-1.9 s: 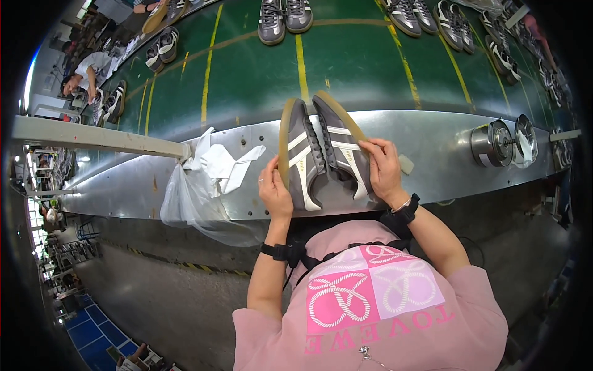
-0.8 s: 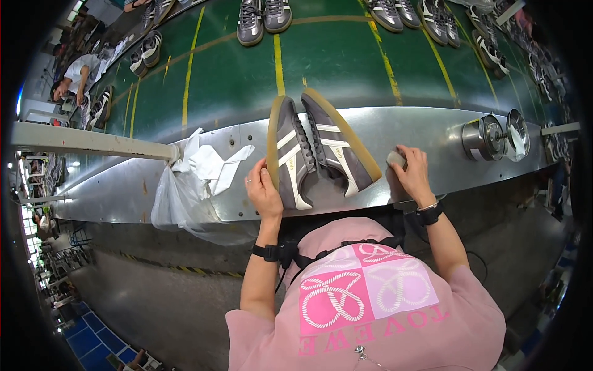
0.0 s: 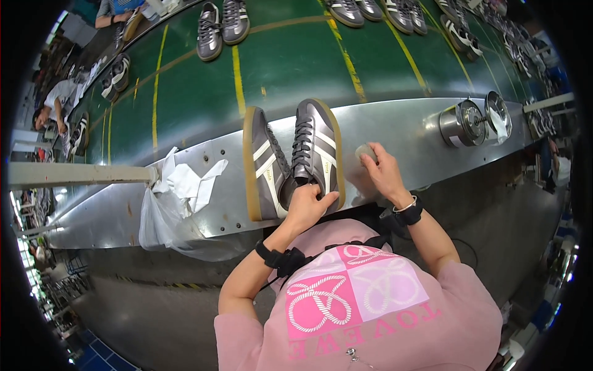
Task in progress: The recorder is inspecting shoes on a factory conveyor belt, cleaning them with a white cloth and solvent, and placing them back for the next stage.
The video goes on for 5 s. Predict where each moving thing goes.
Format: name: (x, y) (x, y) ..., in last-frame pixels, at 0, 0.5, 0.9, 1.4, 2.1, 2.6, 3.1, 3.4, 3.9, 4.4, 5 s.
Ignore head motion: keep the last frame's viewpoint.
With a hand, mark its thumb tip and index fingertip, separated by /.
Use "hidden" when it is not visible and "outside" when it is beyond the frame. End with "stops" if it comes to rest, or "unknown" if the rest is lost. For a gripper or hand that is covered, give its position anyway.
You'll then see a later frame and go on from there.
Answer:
grey sneaker with white stripes: (265, 165) (265, 165) (265, 165) (265, 165) (277, 165) (279, 165) (278, 164) (279, 165) (278, 161) (286, 160) (289, 150)
small beige rubber block: (365, 153) (348, 154) (352, 158) (362, 163) (284, 156) (284, 160) (279, 169) (282, 157) (276, 171) (341, 138) (371, 143)
left hand: (335, 191)/(323, 200) (341, 194)/(328, 199) (342, 194)/(331, 200) (347, 188)/(335, 194) (268, 178)/(258, 170) (269, 178)/(263, 171) (262, 179)/(260, 170) (262, 179)/(261, 169) (260, 179)/(259, 170) (258, 172)/(274, 169) (328, 190)/(307, 155)
right hand: (362, 156)/(362, 147) (343, 156)/(342, 147) (346, 160)/(347, 152) (358, 163)/(360, 156) (285, 164)/(287, 151) (286, 167)/(290, 158) (283, 179)/(284, 167) (282, 162)/(284, 153) (282, 175)/(285, 167) (340, 147)/(337, 133) (368, 147)/(369, 136)

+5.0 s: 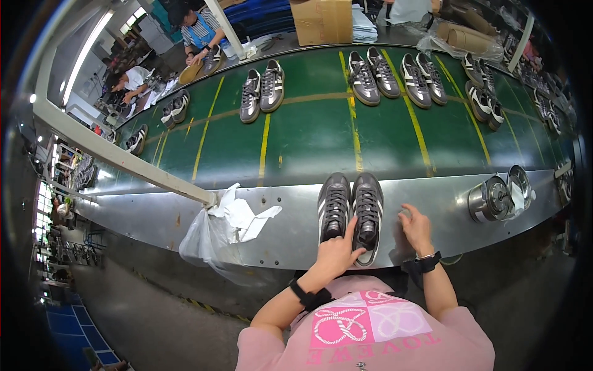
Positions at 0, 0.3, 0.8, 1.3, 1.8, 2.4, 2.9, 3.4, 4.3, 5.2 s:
grey sneaker with white stripes: (335, 210) (329, 202) (211, 96) (208, 101) stops
grey sneaker with white stripes: (367, 217) (359, 216) (237, 92) (227, 90) stops
grey sneaker with white stripes: (250, 96) (250, 96) (250, 96) (247, 101) (253, 92) (322, 115) (370, 215) (359, 212) (397, 191) (400, 184)
grey sneaker with white stripes: (271, 86) (271, 86) (271, 86) (273, 82) (277, 77) (347, 144) (355, 235) (411, 226) stops
small beige rubber block: (405, 213) (412, 217) (423, 222) stops
small white cloth: (517, 196) (517, 196) (517, 196) (517, 196) (517, 196) (517, 196) (517, 196) (517, 196) (525, 195) (501, 195)
left hand: (360, 248)/(349, 216) (341, 235)/(340, 206) (223, 103)/(213, 90) (279, 86)/(264, 75) (282, 90)/(271, 78) (314, 160)/(321, 149) (334, 246)/(350, 247) (369, 170)/(359, 165) (409, 161)/(397, 143) (405, 147)/(389, 133)
right hand: (402, 217)/(404, 207) (385, 207)/(383, 205) (382, 212)/(380, 209) (390, 218)/(386, 215) (395, 214)/(392, 211) (394, 205)/(391, 204) (394, 201)/(394, 199) (392, 201)/(393, 198) (522, 193)/(526, 186) (497, 202)/(501, 193)

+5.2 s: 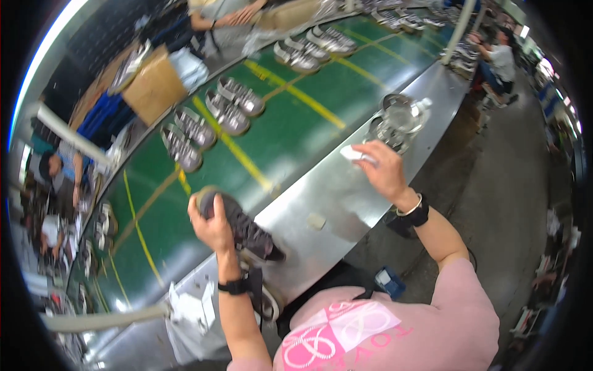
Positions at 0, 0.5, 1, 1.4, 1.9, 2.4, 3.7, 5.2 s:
grey sneaker with white stripes: (239, 226) (256, 221) (262, 219) (255, 224) (255, 225) (279, 233) (286, 229) (286, 229)
grey sneaker with white stripes: (263, 299) (263, 299) (263, 299) (263, 299) (263, 299) (263, 299) (220, 289) (220, 298)
small white cloth: (355, 154) hidden hidden hidden (294, 250) (338, 227) hidden hidden
left hand: (216, 196)/(197, 193) (239, 195)/(215, 191) (249, 196)/(226, 190) (242, 197)/(218, 194) (241, 201)/(217, 196) (224, 207)/(219, 207) (205, 257)/(180, 255) (204, 256)/(180, 255)
right hand: (357, 163)/(355, 151) (287, 256)/(283, 253) (296, 257)/(286, 254) (298, 259)/(290, 256) (306, 261)/(291, 257) (339, 228)/(332, 220) (271, 285)/(261, 281) (293, 280)/(283, 281)

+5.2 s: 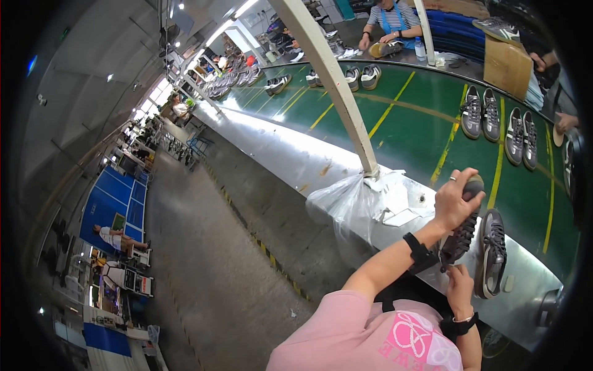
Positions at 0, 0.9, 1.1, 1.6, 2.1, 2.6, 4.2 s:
grey sneaker with white stripes: (461, 223) (452, 235) (452, 236) (453, 239) (453, 238) (459, 241) (451, 240)
left hand: (479, 193)/(473, 171) (440, 245)/(448, 235) (439, 244)/(447, 239) (428, 248)/(433, 245) (442, 264)/(438, 256) (449, 271)/(446, 260) (439, 251)/(435, 227)

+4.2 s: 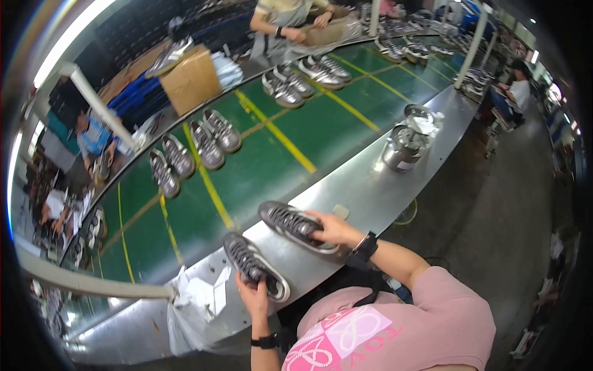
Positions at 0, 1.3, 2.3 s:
grey sneaker with white stripes: (257, 266) (272, 258) (272, 253)
left hand: (262, 280)/(239, 274) (274, 276)/(270, 269) (280, 268)/(261, 265)
right hand: (311, 234)/(306, 210) (318, 253)/(309, 248) (344, 217)/(343, 201)

